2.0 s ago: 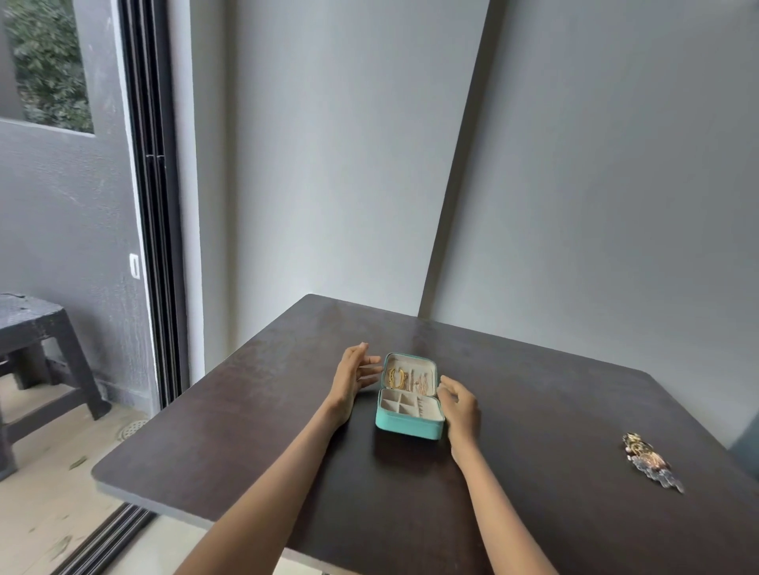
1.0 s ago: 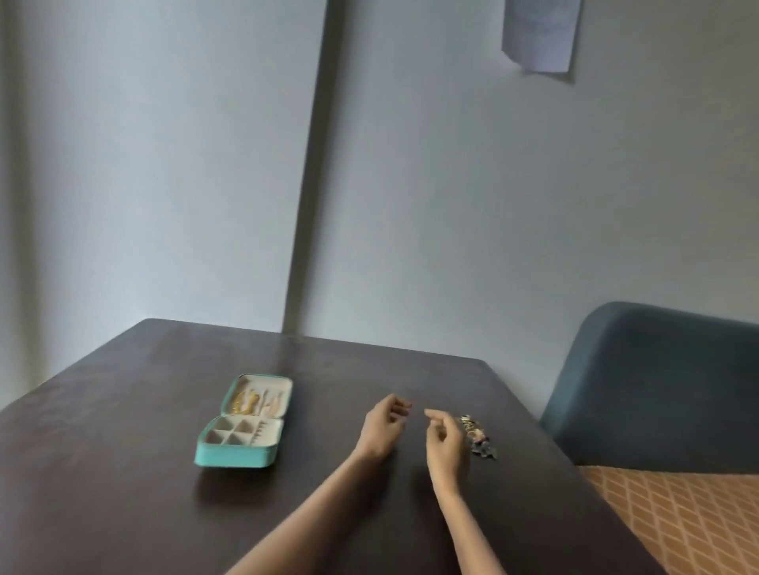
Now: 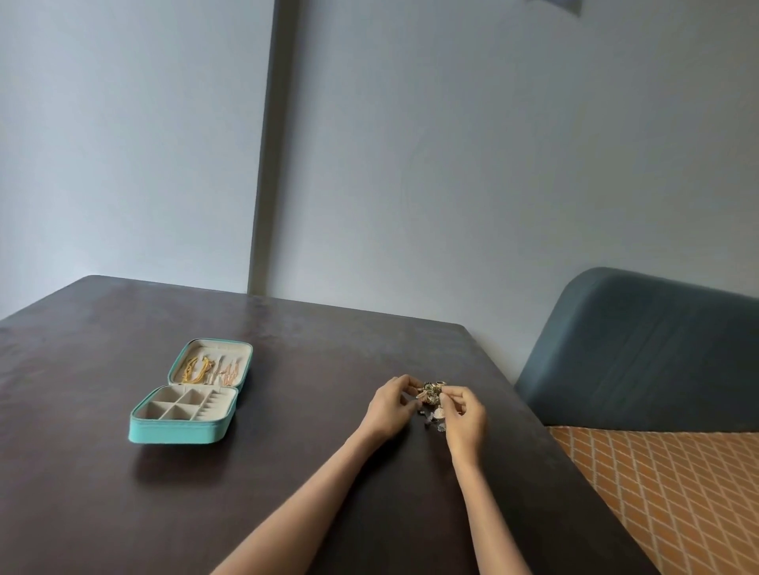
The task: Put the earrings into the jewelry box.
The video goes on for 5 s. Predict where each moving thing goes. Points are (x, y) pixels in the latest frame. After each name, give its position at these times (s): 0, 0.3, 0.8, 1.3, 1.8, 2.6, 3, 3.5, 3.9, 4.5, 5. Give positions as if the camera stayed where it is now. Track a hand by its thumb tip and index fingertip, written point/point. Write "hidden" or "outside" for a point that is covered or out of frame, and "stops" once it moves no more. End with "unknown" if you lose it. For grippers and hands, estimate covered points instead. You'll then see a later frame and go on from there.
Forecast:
rose gold earring: (422, 397) (421, 398) (422, 397) (388, 375) (335, 367) (182, 379) (170, 426) (177, 424) (179, 430) stops
rose gold earring: (439, 411) (443, 416) (444, 412) (402, 377) (346, 363) (219, 368) (194, 417) (181, 426) (183, 437) stops
left hand: (414, 403)/(420, 390) (422, 397)/(420, 393) (420, 394)/(419, 396) (390, 363)/(390, 369) (343, 348)/(352, 350) (177, 373)/(187, 375) (162, 415)/(176, 409) (174, 408)/(180, 406) (167, 425)/(181, 418) (165, 425)/(182, 420) (177, 411)/(177, 414)
right hand: (444, 399)/(441, 394) (450, 403)/(449, 397) (447, 394)/(449, 388) (406, 367)/(412, 361) (347, 356)/(351, 352) (224, 347)/(227, 348) (202, 390)/(204, 394) (184, 394)/(191, 397) (181, 404)/(188, 402) (190, 407)/(197, 400) (191, 413)/(196, 404)

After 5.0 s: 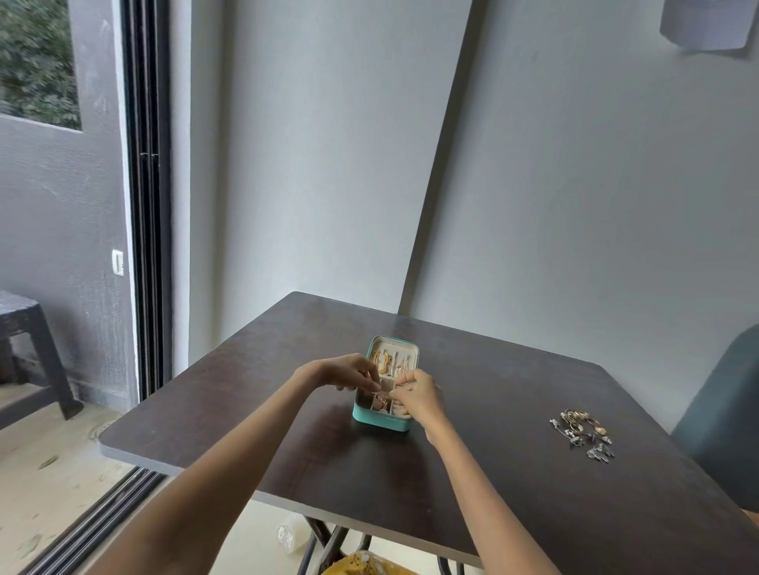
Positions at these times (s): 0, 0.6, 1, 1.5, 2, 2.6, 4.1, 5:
slim silver dangle earring: (556, 424) (556, 424) (556, 424) (556, 424) (563, 430) (571, 436) (550, 413) (520, 366)
left hand: (377, 389)/(375, 391) (387, 370)/(376, 386) (394, 369)/(380, 389) (451, 372)/(442, 379) (564, 443)/(567, 429) (565, 432)/(570, 432) (555, 407)/(560, 419) (516, 377)/(513, 354)
right hand: (389, 391)/(394, 385) (401, 392)/(391, 384) (400, 395)/(386, 389) (458, 386)/(451, 381) (621, 470)/(623, 456) (583, 452)/(583, 438) (557, 414)/(554, 403) (530, 350)/(527, 354)

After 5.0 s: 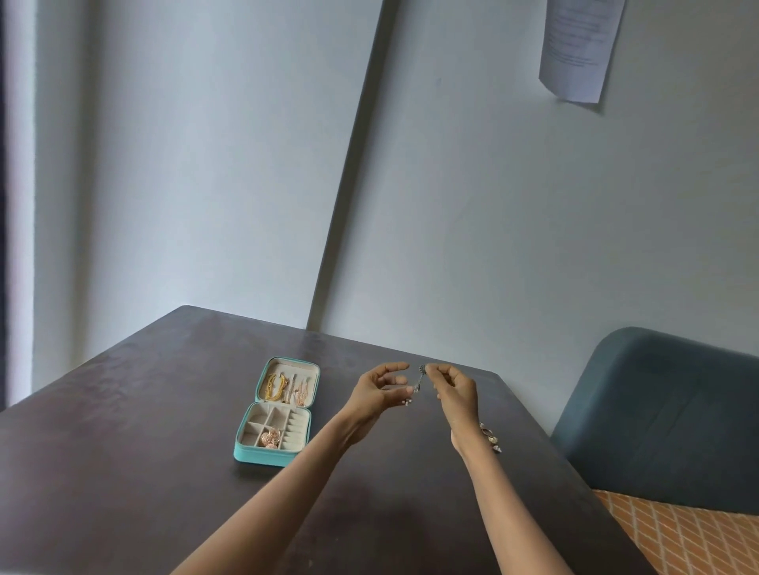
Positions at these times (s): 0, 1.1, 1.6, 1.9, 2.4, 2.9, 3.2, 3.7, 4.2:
slim silver dangle earring: (417, 384) (408, 386) (407, 385) (404, 383) (398, 385) (401, 389) (401, 377) (426, 408) (443, 429)
left hand: (413, 396)/(411, 372) (408, 388)/(401, 386) (404, 384)/(410, 388) (399, 382)/(400, 379) (390, 381)/(401, 385) (406, 390)/(398, 388) (410, 376)/(404, 377) (431, 391)/(430, 395) (443, 409)/(444, 409)
right hand: (426, 368)/(423, 371) (417, 365)/(411, 371) (418, 368)/(414, 376) (416, 369)/(413, 377) (414, 366)/(411, 374) (409, 371)/(405, 377) (411, 371)/(406, 377) (453, 397)/(447, 401) (476, 458)/(476, 449)

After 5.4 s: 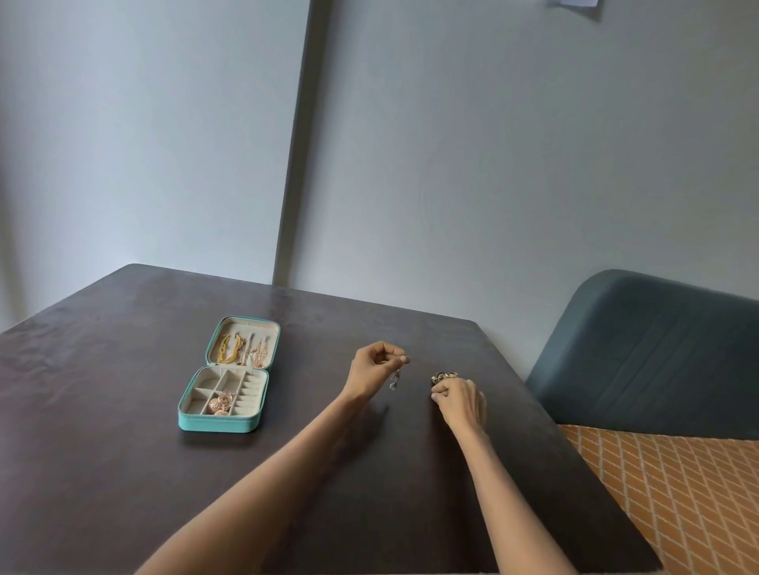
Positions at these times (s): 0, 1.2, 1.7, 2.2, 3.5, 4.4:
slim silver dangle earring: (395, 378) (398, 381) (366, 376) (358, 382) (334, 380) (304, 374)
slim silver dangle earring: (435, 394) (428, 356) (393, 346) (377, 335) (349, 348) (324, 328)
left hand: (404, 360)/(402, 360) (401, 354)/(403, 356) (378, 347)/(391, 344) (376, 352)/(383, 350) (345, 348)/(357, 350) (322, 349)/(325, 341)
right hand: (435, 389)/(434, 383) (437, 331)/(427, 330) (406, 327)/(399, 323) (387, 315)/(384, 308) (345, 355)/(343, 344) (333, 316)/(333, 307)

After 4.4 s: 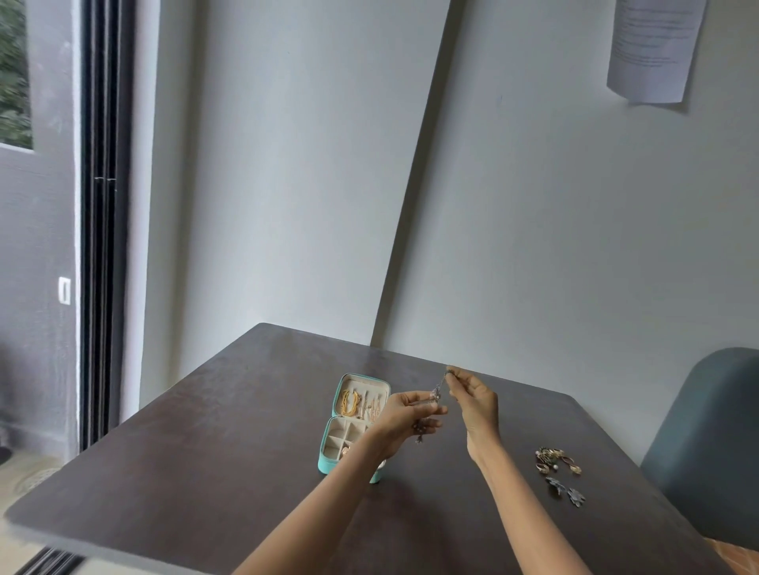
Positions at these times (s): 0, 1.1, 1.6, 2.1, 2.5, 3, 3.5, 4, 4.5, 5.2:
slim silver dangle earring: (420, 432) (398, 399) (355, 399) (336, 421) (335, 429) stops
slim silver dangle earring: (438, 389) (424, 385) (381, 392) (350, 409) (346, 413) (342, 410) (340, 424) hidden hidden (338, 428)
left hand: (436, 409)/(439, 402) (404, 363)/(419, 371) (357, 392)/(365, 386) (340, 411)/(348, 407) (337, 412)/(344, 407) (337, 401)/(338, 402) (334, 384)/(333, 417) (332, 414)/(333, 413) (366, 398)/(371, 404) (542, 483)/(547, 469)
right hand: (446, 379)/(447, 371) (431, 368)/(429, 357) (385, 375)/(381, 367) (356, 396)/(351, 395) (356, 393)/(352, 390) (355, 394)/(353, 391) (345, 413)/(339, 411) (347, 430)/(347, 421) (386, 411)/(382, 409) (595, 504)/(582, 488)

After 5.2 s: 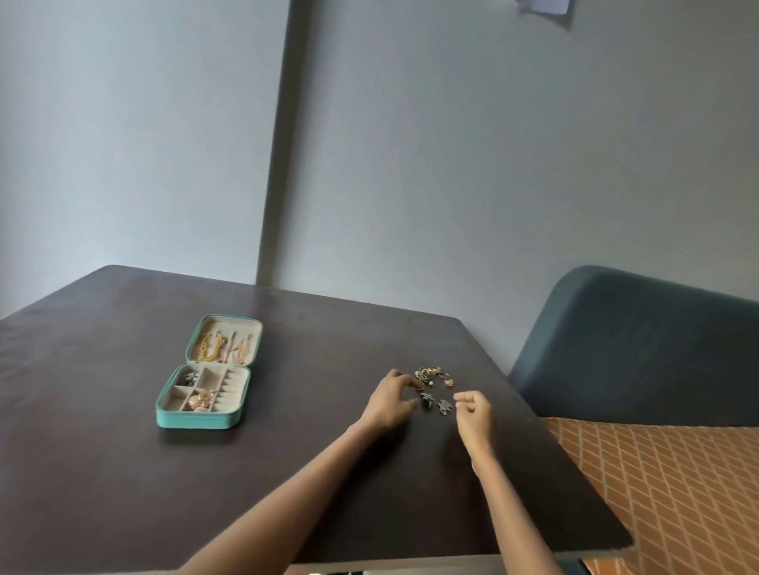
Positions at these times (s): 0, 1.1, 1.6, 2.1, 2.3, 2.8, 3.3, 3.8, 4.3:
wide silver ornate earring: (428, 400) (422, 389) (393, 376) (322, 340) (304, 339) (269, 337) (217, 358) (207, 377) (206, 380)
wide silver ornate earring: (444, 407) (440, 402) (410, 369) (332, 341) (313, 338) (276, 346) (230, 360) (223, 369) (222, 376)
left hand: (415, 402)/(421, 388) (415, 383)/(428, 375) (393, 367)/(399, 364) (322, 331)/(314, 330) (302, 325)/(306, 328) (267, 328)/(273, 319) (212, 362)/(214, 357) (214, 362)/(197, 355) (213, 352)/(196, 360)
right hand: (460, 412)/(451, 400) (440, 403)/(436, 400) (411, 364)/(409, 362) (337, 336)/(336, 334) (317, 330)/(314, 328) (276, 334)/(268, 337) (233, 349)/(228, 358) (225, 357)/(223, 371) (219, 361)/(223, 376)

